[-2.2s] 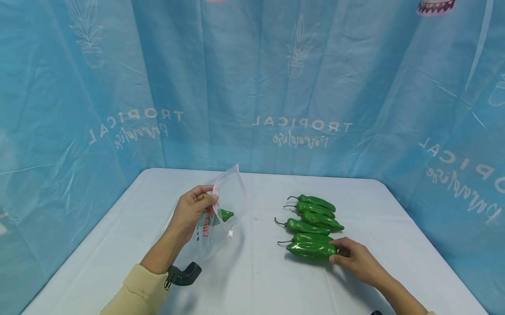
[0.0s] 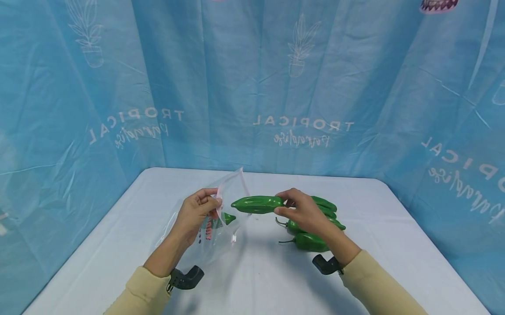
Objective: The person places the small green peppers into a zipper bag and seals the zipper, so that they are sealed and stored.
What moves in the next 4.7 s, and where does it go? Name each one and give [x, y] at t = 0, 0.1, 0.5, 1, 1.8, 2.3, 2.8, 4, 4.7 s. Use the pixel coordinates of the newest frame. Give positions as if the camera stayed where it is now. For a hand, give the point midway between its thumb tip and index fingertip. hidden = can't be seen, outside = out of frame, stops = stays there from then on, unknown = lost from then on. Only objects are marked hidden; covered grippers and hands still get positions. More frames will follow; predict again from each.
green pepper: [257, 205] [255, 205] [249, 205] [240, 207] [233, 210] [230, 211] [227, 214] hidden hidden
right hand: [269, 204] [268, 203] [260, 202] [250, 203] [240, 206] [234, 206] [233, 206] [269, 207] [291, 216]

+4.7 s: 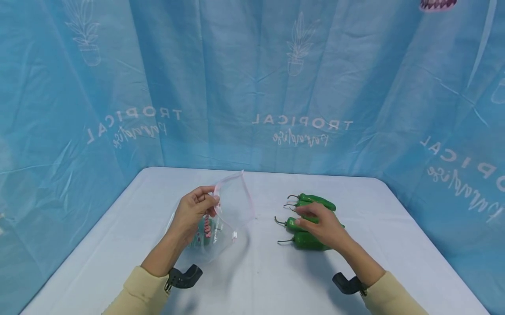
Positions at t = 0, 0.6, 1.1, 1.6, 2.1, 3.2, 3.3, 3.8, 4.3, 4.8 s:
green pepper: [312, 242] [312, 242] [312, 242] [312, 242] [313, 244] [313, 241] [312, 240] [305, 228] [297, 217] [280, 211]
right hand: [290, 215] [307, 226] [311, 233] [313, 238] [316, 243] [318, 239] [316, 238] [310, 228] [302, 219] [286, 212]

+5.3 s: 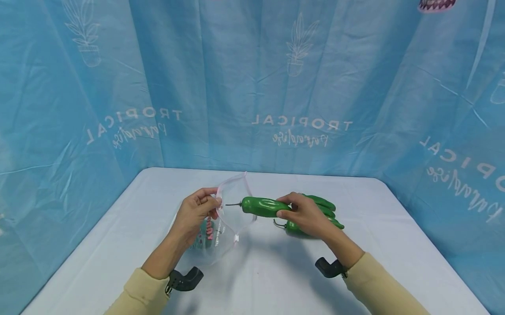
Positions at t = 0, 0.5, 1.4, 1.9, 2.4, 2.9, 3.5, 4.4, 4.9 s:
green pepper: [266, 207] [254, 206] [242, 206] [236, 208] [232, 210] hidden hidden hidden hidden
right hand: [270, 208] [258, 205] [243, 204] [236, 206] [231, 208] [235, 207] [249, 206] [284, 210] [299, 216]

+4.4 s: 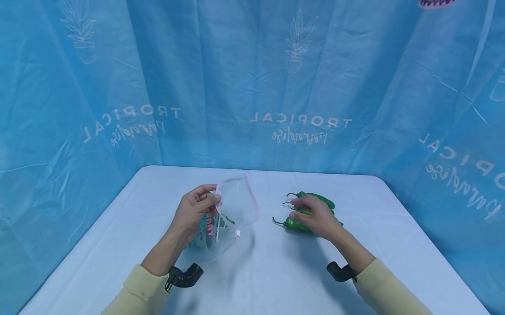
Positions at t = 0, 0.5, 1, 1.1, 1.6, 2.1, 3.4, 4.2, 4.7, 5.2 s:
slender green pepper: [300, 225] [300, 225] [300, 225] [303, 224] [305, 223] [305, 224] [306, 217] [296, 208] [276, 205] [263, 205]
right hand: [283, 208] [298, 214] [304, 221] [305, 222] [307, 226] [308, 227] [309, 218] [296, 211] [279, 208] [266, 205]

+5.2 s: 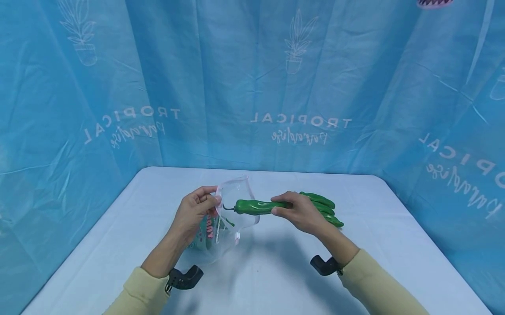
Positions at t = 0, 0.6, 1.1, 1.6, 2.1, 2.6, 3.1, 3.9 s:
slender green pepper: [260, 207] [247, 206] [240, 207] [235, 210] [232, 211] [226, 229] stops
right hand: [266, 206] [253, 203] [242, 204] [235, 207] [231, 207] [239, 205] [255, 204] [286, 208]

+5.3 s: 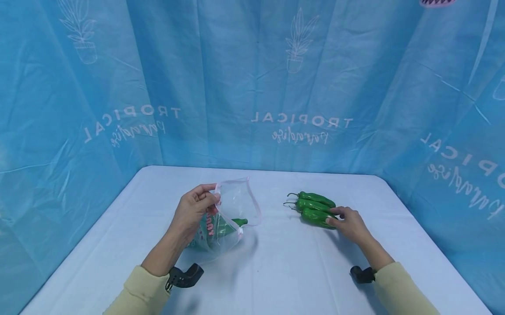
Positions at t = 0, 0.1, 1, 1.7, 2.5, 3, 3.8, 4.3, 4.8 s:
green pepper: [320, 218] [320, 218] [320, 218] [317, 219] [310, 211] [300, 209] [273, 210] [258, 209] [249, 209]
right hand: [322, 215] [322, 216] [324, 220] [322, 221] [314, 212] [306, 211] [279, 209] [265, 209] [254, 208]

